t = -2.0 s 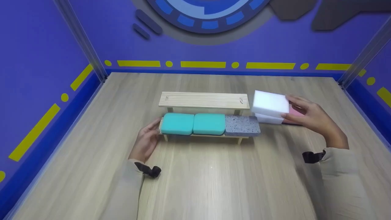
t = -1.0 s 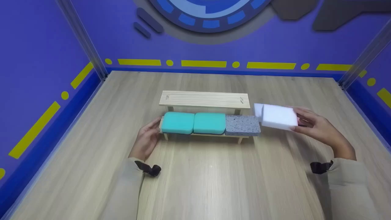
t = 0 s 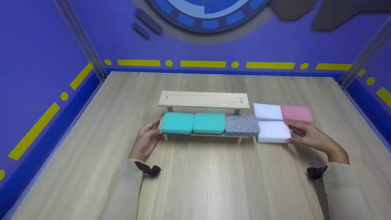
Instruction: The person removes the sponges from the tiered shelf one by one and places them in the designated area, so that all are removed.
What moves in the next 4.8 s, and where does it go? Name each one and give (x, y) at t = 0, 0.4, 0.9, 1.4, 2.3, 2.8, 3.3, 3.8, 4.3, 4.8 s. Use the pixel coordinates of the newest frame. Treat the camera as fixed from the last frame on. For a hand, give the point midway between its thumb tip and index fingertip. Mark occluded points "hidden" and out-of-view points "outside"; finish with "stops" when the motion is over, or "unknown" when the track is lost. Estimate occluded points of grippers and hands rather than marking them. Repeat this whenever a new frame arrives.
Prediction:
right hand: (287, 133) (286, 134) (286, 134) (286, 133) (287, 132) (286, 127) (279, 123) (266, 124) (254, 125) (247, 128)

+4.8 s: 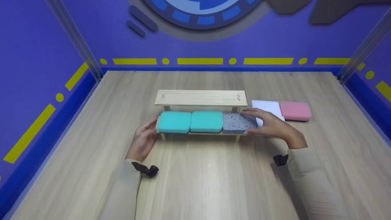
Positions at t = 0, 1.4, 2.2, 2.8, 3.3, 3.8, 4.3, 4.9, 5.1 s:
gray speckled sponge: (239, 123) (240, 122) (244, 123) (251, 123) (260, 122) (270, 122) (279, 121) (289, 122) (293, 122)
right hand: (245, 125) (244, 126) (248, 127) (255, 127) (263, 126) (274, 125) (284, 125) (294, 126) (297, 126)

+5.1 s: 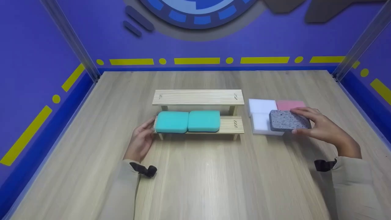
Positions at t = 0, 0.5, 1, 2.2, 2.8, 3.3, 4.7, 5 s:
gray speckled sponge: (290, 120) (296, 120) (302, 121) (302, 125) (301, 127) stops
right hand: (294, 124) (301, 123) (306, 124) (306, 127) (303, 129) (302, 130) (294, 118) (288, 117)

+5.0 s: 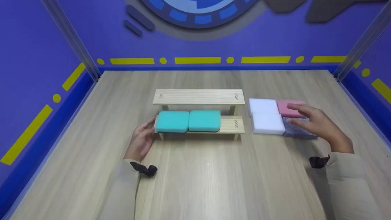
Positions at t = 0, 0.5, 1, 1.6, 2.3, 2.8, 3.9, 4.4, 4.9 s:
teal sponge: (205, 120) (205, 120) (205, 120) (205, 120) (205, 120) (205, 120) (208, 122) (213, 125) (217, 127)
right hand: (289, 116) (277, 114) (263, 114) (243, 116) (225, 119) (214, 121) (212, 126) (216, 128) (221, 132)

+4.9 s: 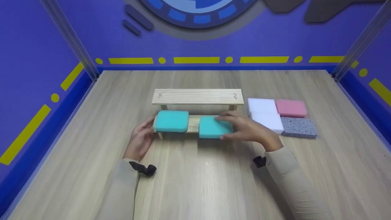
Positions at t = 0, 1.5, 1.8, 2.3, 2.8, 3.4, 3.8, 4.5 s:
teal sponge: (216, 127) (241, 129) (245, 130) (252, 132) (258, 134) (266, 137) (269, 139) (272, 141)
right hand: (220, 131) (246, 133) (251, 133) (257, 136) (263, 137) (270, 140) (273, 142) (275, 145)

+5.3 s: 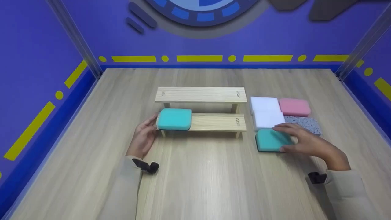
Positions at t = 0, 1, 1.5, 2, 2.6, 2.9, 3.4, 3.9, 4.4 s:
right hand: (278, 141) (260, 122) (240, 118) (220, 118) (205, 118) (195, 119) (186, 121) (180, 121) (180, 122)

